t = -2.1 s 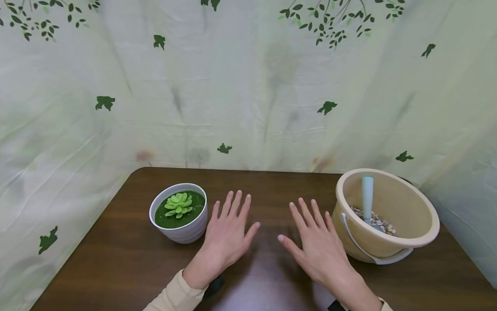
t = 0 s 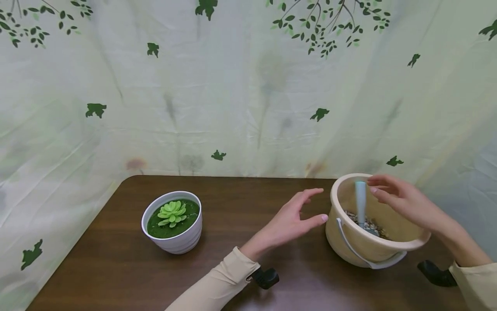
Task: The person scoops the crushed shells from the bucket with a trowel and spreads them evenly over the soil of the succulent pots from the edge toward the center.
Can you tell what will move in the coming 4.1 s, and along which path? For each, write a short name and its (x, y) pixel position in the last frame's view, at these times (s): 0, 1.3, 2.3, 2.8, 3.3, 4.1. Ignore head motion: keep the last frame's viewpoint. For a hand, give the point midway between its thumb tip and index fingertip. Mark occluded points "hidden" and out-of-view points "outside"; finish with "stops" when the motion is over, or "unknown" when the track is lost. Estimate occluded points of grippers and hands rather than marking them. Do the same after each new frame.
light blue trowel: (361, 210) (367, 213) (374, 197) (371, 200) (372, 209) (367, 209)
left hand: (319, 203) (341, 203) stops
right hand: (361, 185) (358, 188) (379, 181) (375, 182) (368, 189) (358, 191)

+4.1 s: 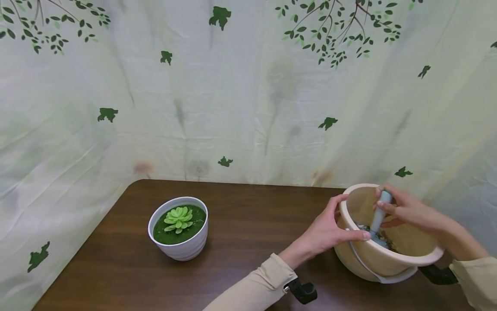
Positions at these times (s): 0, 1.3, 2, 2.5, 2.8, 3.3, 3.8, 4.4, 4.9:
light blue trowel: (378, 219) (382, 220) (387, 218) (391, 217) (398, 213) (409, 213) (416, 212) stops
scoop of crushed shells: hidden hidden (367, 229) (367, 225) (367, 219) (376, 217) (382, 212) (382, 209) (379, 206)
left hand: (350, 213) (350, 214) (350, 214) (350, 213) (350, 213) (350, 213) (349, 211) (344, 214) (320, 217)
right hand: (368, 201) (379, 199) (397, 192) (404, 191) (418, 192) (433, 195) (449, 198) stops

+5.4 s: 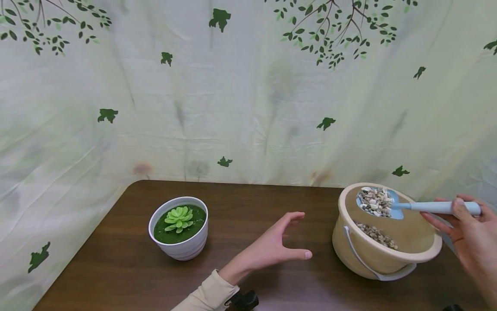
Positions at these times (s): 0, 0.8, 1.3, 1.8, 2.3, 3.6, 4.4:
light blue trowel: (411, 206) (395, 200) (380, 196) (363, 194) (352, 193) (327, 196) (310, 194)
scoop of crushed shells: (375, 201) (360, 195) (346, 192) (330, 191) (320, 191) (295, 196) (280, 196)
left hand: (301, 231) (267, 242) (242, 248) (213, 263) (160, 266) (156, 225) (164, 220)
right hand: (444, 197) (427, 196) (411, 191) (392, 187) (379, 186) (354, 185) (335, 183)

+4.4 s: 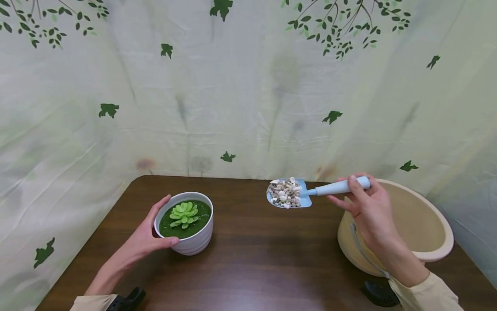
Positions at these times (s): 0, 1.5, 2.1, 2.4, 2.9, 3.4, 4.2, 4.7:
light blue trowel: (316, 191) (266, 195) (249, 199) (244, 199) (243, 196) (241, 193) (237, 189) (237, 188)
scoop of crushed shells: (284, 193) (239, 196) (223, 202) (218, 202) (218, 199) (217, 199) (214, 195) (214, 195)
right hand: (342, 179) (288, 183) (270, 187) (265, 186) (262, 182) (259, 178) (253, 174) (252, 173)

